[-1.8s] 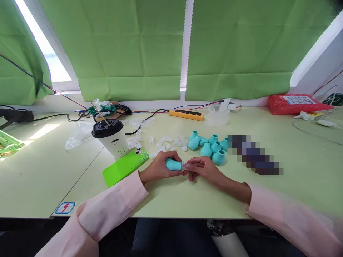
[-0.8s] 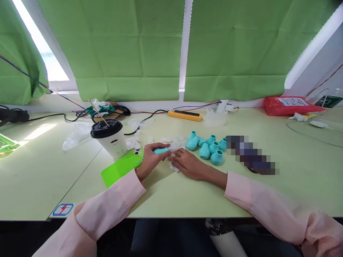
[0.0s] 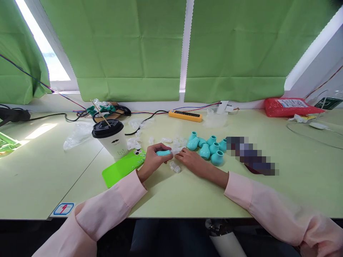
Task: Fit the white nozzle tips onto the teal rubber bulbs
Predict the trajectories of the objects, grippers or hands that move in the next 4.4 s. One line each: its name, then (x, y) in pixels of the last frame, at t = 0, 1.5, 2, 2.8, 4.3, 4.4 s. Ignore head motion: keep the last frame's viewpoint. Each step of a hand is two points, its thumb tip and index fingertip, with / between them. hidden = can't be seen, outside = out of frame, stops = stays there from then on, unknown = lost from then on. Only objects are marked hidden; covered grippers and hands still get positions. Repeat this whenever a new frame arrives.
teal rubber bulb: (163, 153) (165, 159) (164, 158) (170, 163) (210, 133) (210, 133)
white nozzle tip: (176, 151) (183, 159) (183, 158) (187, 152) hidden (211, 123)
left hand: (174, 155)/(171, 152) (179, 162)/(179, 156) (179, 163)/(178, 156) (179, 163)/(180, 153) (180, 169)/(176, 160) (181, 170)/(176, 160)
right hand: (182, 159)/(175, 159) (188, 162)/(187, 158) (187, 163)/(188, 158) (187, 155)/(184, 148) (192, 137)/(184, 133) (186, 145)/(179, 144)

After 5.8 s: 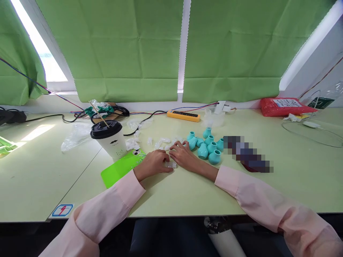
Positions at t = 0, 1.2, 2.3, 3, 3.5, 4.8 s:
clear plastic connector: (171, 164) (177, 163) (175, 159) (176, 159) (178, 162) (173, 159)
left hand: (173, 169)/(168, 165) (175, 167)/(175, 163) (176, 161)/(177, 157) (178, 162)/(180, 157) (180, 163)/(181, 159) (175, 159)/(175, 158)
right hand: (172, 155)/(172, 157) (178, 160)/(176, 158) (179, 159)/(176, 158) (180, 160)/(178, 157) (181, 161)/(178, 159) (195, 144)/(197, 142)

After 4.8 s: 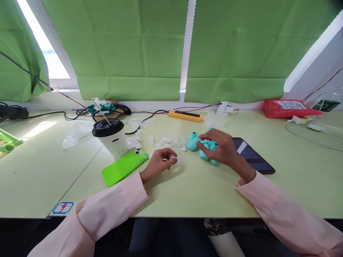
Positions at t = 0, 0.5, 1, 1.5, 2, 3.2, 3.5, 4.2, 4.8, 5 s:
teal rubber bulb: (215, 161) (217, 158) (196, 170) (194, 157) (192, 165) (198, 156) (197, 158) (194, 163) stops
white nozzle tip: hidden hidden hidden hidden hidden (162, 152) (163, 151) (178, 155) (177, 157) (176, 159)
clear plastic connector: (175, 159) (175, 154) (176, 158) (175, 156) (178, 161) (190, 148) (189, 153) (185, 158) (184, 161) (184, 161)
left hand: (177, 159)/(177, 158) (178, 156)/(180, 151) (179, 161)/(179, 154) (177, 158)/(176, 154) (180, 162)/(180, 161) (165, 152)/(169, 147) (162, 156)/(167, 154) (178, 158)/(180, 154) (178, 161)/(178, 157) (178, 163)/(179, 160)
right hand: (197, 145)/(199, 142) (214, 160)/(219, 153) (205, 177)/(197, 167) (188, 162)/(186, 153) (188, 165)/(185, 162) (187, 157)/(188, 158) (186, 162)/(187, 162) (183, 164)/(186, 164) stops

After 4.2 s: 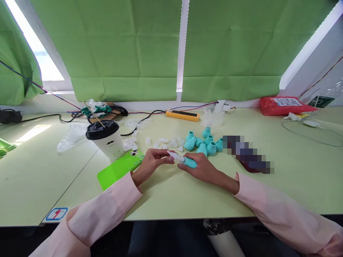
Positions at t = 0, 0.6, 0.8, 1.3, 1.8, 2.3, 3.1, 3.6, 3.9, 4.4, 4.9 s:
teal rubber bulb: (190, 163) (190, 165) (190, 166) (190, 166) (191, 166) (190, 147) (179, 131) stops
white nozzle tip: (174, 156) (173, 159) (173, 160) (173, 161) (173, 159) (184, 131) (182, 123) (180, 119) stops
clear plastic connector: (181, 159) (180, 162) (180, 162) (180, 164) (181, 162) (186, 137) hidden hidden hidden hidden hidden
clear plastic connector: hidden hidden hidden hidden hidden hidden hidden hidden (169, 145) (175, 153) (177, 155)
left hand: (174, 159)/(176, 155) (173, 162)/(174, 159) (174, 164)/(175, 161) (174, 166)/(175, 163) (174, 164)/(174, 163) (164, 147)/(166, 147) (162, 154)/(165, 154) (167, 152)/(168, 152) (166, 149)/(166, 148) (168, 150)/(169, 149) (171, 155)/(175, 155)
right hand: (179, 165)/(182, 165) (180, 167)/(185, 165) (179, 167)/(185, 166) (178, 169)/(183, 170) (178, 169)/(178, 169) (183, 139)/(185, 138) (179, 125)/(181, 117) (172, 145)/(171, 144) (173, 147)/(171, 144) (173, 156)/(174, 151) (179, 156)/(174, 150)

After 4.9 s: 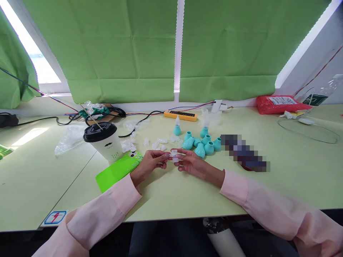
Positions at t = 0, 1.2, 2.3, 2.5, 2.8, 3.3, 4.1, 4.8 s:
teal rubber bulb: (200, 151) (200, 151) (200, 151) (200, 151) (198, 152) (185, 159) (186, 164) (185, 165)
clear plastic connector: (174, 156) (172, 158) (172, 158) (168, 158) (171, 166) (166, 154) (173, 162) (173, 164)
left hand: (169, 156)/(172, 156) (170, 157)/(170, 156) (171, 156)/(175, 153) (170, 156)/(173, 153) (174, 167)/(176, 156) (168, 157)/(167, 151) (172, 162)/(175, 161) (176, 170)/(175, 162)
right hand: (177, 157)/(171, 151) (176, 157)/(169, 155) (176, 155)/(173, 155) (192, 151)/(187, 148) (203, 154)/(193, 154) (190, 168)/(186, 156) (187, 169)/(181, 160) (185, 171)/(181, 161)

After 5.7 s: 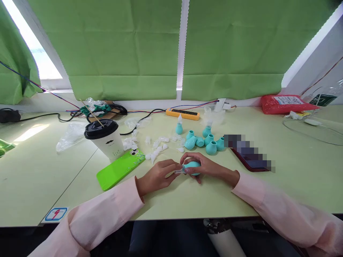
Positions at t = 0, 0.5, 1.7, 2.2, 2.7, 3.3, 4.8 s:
white nozzle tip: hidden (156, 153) (174, 157) (175, 167) (176, 168) (174, 165) hidden
clear plastic connector: (181, 171) (185, 158) (183, 159) (183, 167) (183, 167) (182, 165) hidden
left hand: (179, 175)/(187, 170) (160, 157)/(158, 152) (174, 162)/(177, 155) (174, 173)/(178, 167) (176, 173)/(181, 171) (175, 170)/(178, 163) (160, 157)/(165, 159)
right hand: (185, 171)/(182, 165) (187, 159)/(187, 157) (187, 166)/(185, 157) (187, 174)/(181, 166) (187, 172)/(182, 166) (184, 168)/(180, 167) (192, 121)/(193, 112)

